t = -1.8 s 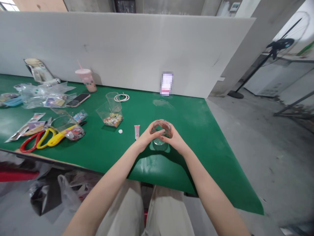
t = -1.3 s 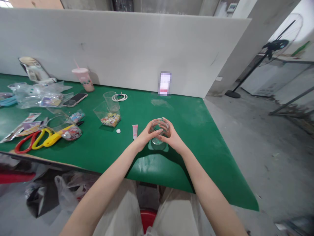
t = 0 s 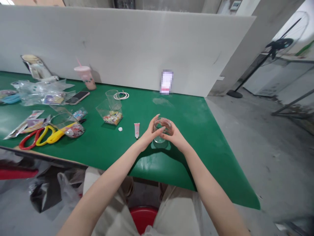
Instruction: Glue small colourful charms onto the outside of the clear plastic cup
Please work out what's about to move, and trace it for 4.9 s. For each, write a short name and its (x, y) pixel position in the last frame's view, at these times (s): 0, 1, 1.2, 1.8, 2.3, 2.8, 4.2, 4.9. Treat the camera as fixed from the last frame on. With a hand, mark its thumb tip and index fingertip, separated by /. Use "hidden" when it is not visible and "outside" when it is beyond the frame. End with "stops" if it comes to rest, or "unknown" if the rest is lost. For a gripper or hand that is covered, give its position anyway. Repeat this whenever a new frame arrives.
clear plastic cup: (161, 130) (164, 127) (165, 127) (164, 127) (164, 127) (164, 128) (166, 123) (166, 123)
left hand: (164, 128)/(159, 115) (111, 111)/(114, 112) (113, 117)/(115, 118) (113, 120)/(114, 120) (112, 122)/(113, 121) (111, 123)/(113, 121) (145, 123)/(142, 122) (154, 135)/(152, 131)
right hand: (160, 134)/(162, 120) (160, 130)/(172, 117) (159, 129)/(172, 116) (159, 130)/(167, 119) (159, 131)/(167, 120) (159, 132)/(166, 120) (165, 130)/(169, 122) (150, 141)/(148, 137)

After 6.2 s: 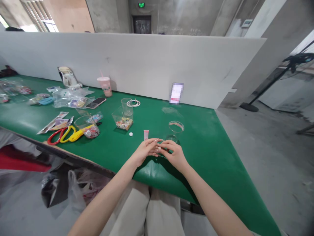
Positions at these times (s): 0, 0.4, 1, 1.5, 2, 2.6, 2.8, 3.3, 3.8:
pink glue tube: (146, 135) (146, 135) (148, 132) (153, 130) (158, 129) (160, 129) stops
left hand: (161, 142)/(162, 142) (149, 131)/(144, 124) (151, 127)/(151, 124) (153, 126)/(154, 127) (158, 127)/(157, 130) (160, 130)/(157, 132) stops
right hand: (159, 149)/(157, 148) (161, 146)/(161, 143) (159, 148)/(159, 146) (159, 148)/(158, 146) (159, 146)/(160, 144) stops

